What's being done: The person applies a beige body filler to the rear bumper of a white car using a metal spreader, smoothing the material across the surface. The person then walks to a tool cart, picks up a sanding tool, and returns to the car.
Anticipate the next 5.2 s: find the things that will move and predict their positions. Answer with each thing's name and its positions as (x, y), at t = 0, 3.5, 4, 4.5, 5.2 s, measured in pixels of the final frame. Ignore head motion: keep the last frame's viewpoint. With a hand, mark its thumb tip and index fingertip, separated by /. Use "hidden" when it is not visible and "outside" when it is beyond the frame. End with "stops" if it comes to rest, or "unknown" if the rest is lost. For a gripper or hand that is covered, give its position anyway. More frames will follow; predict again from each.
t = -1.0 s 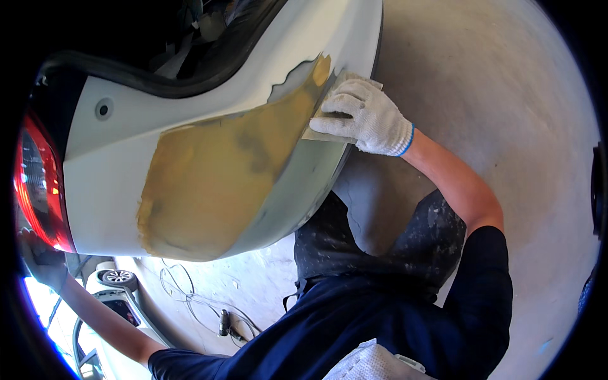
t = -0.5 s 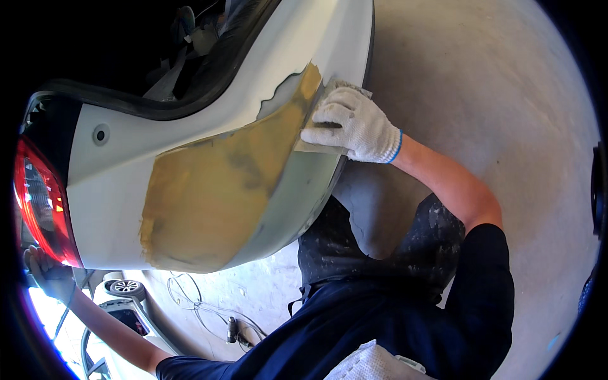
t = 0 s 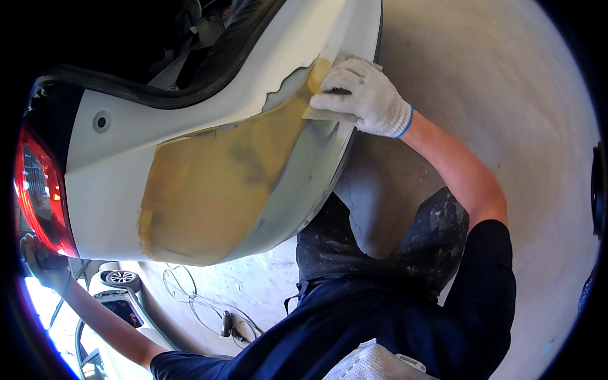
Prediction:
rectangular metal spreader: (337, 91) (330, 108) (293, 134) (297, 101) (289, 194)
triangular putty knife with dark handle: (32, 249) hidden hidden (44, 234) (281, 167)
right hand: (337, 110)/(318, 102) (321, 95)/(315, 92) (285, 118)/(283, 110) (310, 106)/(300, 74) (322, 220)/(289, 184)

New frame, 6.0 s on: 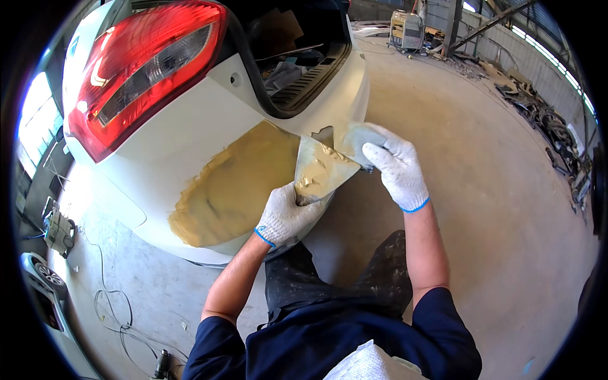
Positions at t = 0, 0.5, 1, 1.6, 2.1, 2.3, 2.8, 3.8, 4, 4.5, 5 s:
rectangular metal spreader: (363, 144) (374, 143) (331, 138) (290, 141) (287, 130) (306, 150) (306, 124) (287, 153) (314, 117) (308, 157) (300, 159)
triangular putty knife with dark handle: (319, 168) (327, 180) (235, 218) (177, 236) (178, 240) (177, 237) (179, 239) (177, 246) (177, 244) stops
left hand: (322, 202)/(314, 190) (329, 215)/(319, 205) (252, 239)/(248, 229) (209, 238)/(206, 241) (209, 243)/(206, 244) (210, 238)/(206, 246) (210, 241)/(207, 243) (211, 245)/(203, 251) (210, 241)/(203, 248) stops
right hand: (368, 147)/(357, 130) (387, 145)/(377, 125) (337, 148)/(321, 136) (295, 158)/(279, 153) (295, 144)/(277, 140) (314, 162)/(295, 159) (316, 138)/(295, 128) (295, 163)/(275, 154) (325, 123)/(306, 110) (311, 167)/(296, 161) (302, 170)/(287, 164)

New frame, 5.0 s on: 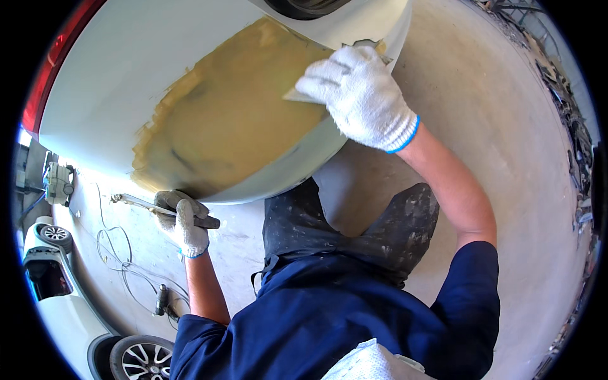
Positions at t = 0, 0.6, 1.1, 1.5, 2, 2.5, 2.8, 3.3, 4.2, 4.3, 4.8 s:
rectangular metal spreader: (328, 81) (360, 63) (339, 63) (341, 56) (356, 73) (351, 66) (349, 60) (345, 65) (384, 84) (376, 86) (342, 47)
right hand: (328, 97)/(306, 85) (361, 76)/(345, 62) (335, 82)/(317, 68) (336, 74)/(319, 62) (352, 84)/(338, 72) (344, 82)/(326, 71) (343, 77)/(325, 61) (338, 77)/(325, 59) (389, 54)/(388, 44) (376, 58)/(372, 52) (353, 11)/(339, 2)

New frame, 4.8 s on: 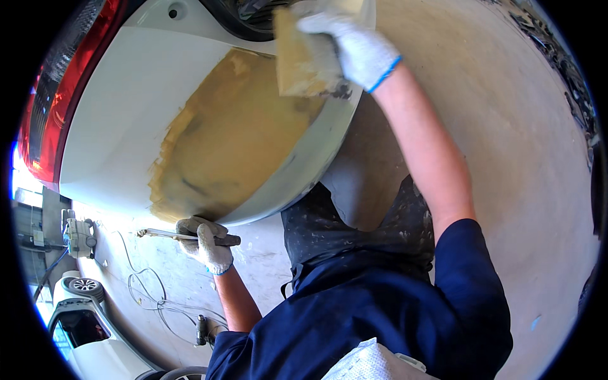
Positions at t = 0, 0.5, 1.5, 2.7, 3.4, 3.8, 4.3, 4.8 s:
rectangular metal spreader: (309, 57) (375, 74) (322, 125) (340, 34) (333, 40) (322, 49) (338, 22) (319, 53)
triangular putty knife with dark handle: (167, 235) (240, 172) (293, 137) (152, 241) (151, 246) stops
left hand: (202, 224)/(200, 229) (270, 207)/(261, 198) (312, 180)/(302, 158) (173, 230)/(177, 230) (174, 236)/(178, 234) stops
right hand: (306, 22)/(294, 17) (383, 48)/(373, 31) (333, 138)/(324, 115) (349, 35)/(338, 34) (341, 38)/(330, 32) (342, 49)/(320, 48) (352, 26)/(335, 21) (338, 54)/(315, 50)

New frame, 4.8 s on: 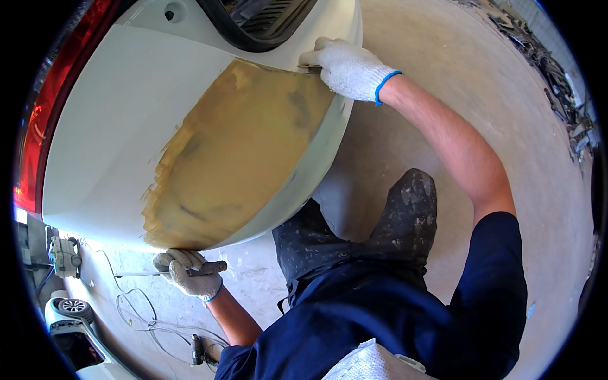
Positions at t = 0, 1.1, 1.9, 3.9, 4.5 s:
rectangular metal spreader: (312, 67) (315, 65) (314, 66) (338, 42) (310, 67)
right hand: (331, 69)/(306, 65) (337, 72)/(314, 61) (334, 75)/(315, 65) (355, 49)/(332, 40) (328, 68)/(321, 64)

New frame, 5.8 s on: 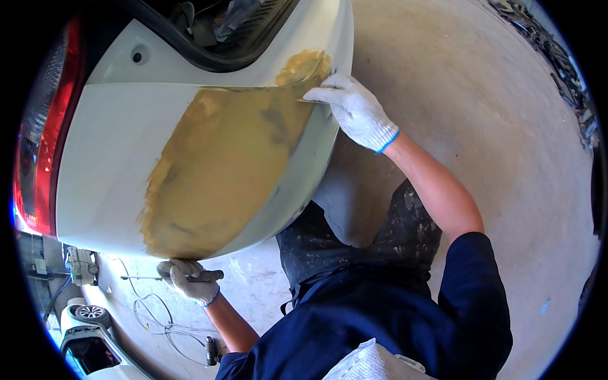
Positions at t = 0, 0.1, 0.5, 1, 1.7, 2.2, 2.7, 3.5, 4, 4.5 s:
rectangular metal spreader: (318, 101) (344, 99) (328, 172) (328, 50) (325, 57) (324, 49) (324, 131) (342, 59) (335, 46) (342, 62)
triangular putty knife with dark handle: (148, 277) (151, 269) (283, 187) (242, 214) (246, 209) (246, 208) (273, 207) (193, 240) (187, 249) (182, 261)
left hand: (171, 266)/(175, 268) (181, 258)/(182, 261) (303, 221)/(292, 210) (266, 232)/(254, 223) (268, 230)/(256, 221) (267, 229)/(256, 219) (290, 234)/(277, 221) (224, 249)/(214, 245) (221, 254)/(209, 249) (213, 258)/(205, 259)
right hand: (338, 97)/(313, 91) (351, 103)/(336, 90) (341, 181)/(319, 165) (339, 57)/(325, 47) (331, 64)/(322, 58) (331, 52)/(320, 47) (340, 138)/(312, 113) (349, 66)/(330, 56) (346, 53)/(335, 47) (357, 67)/(340, 55)

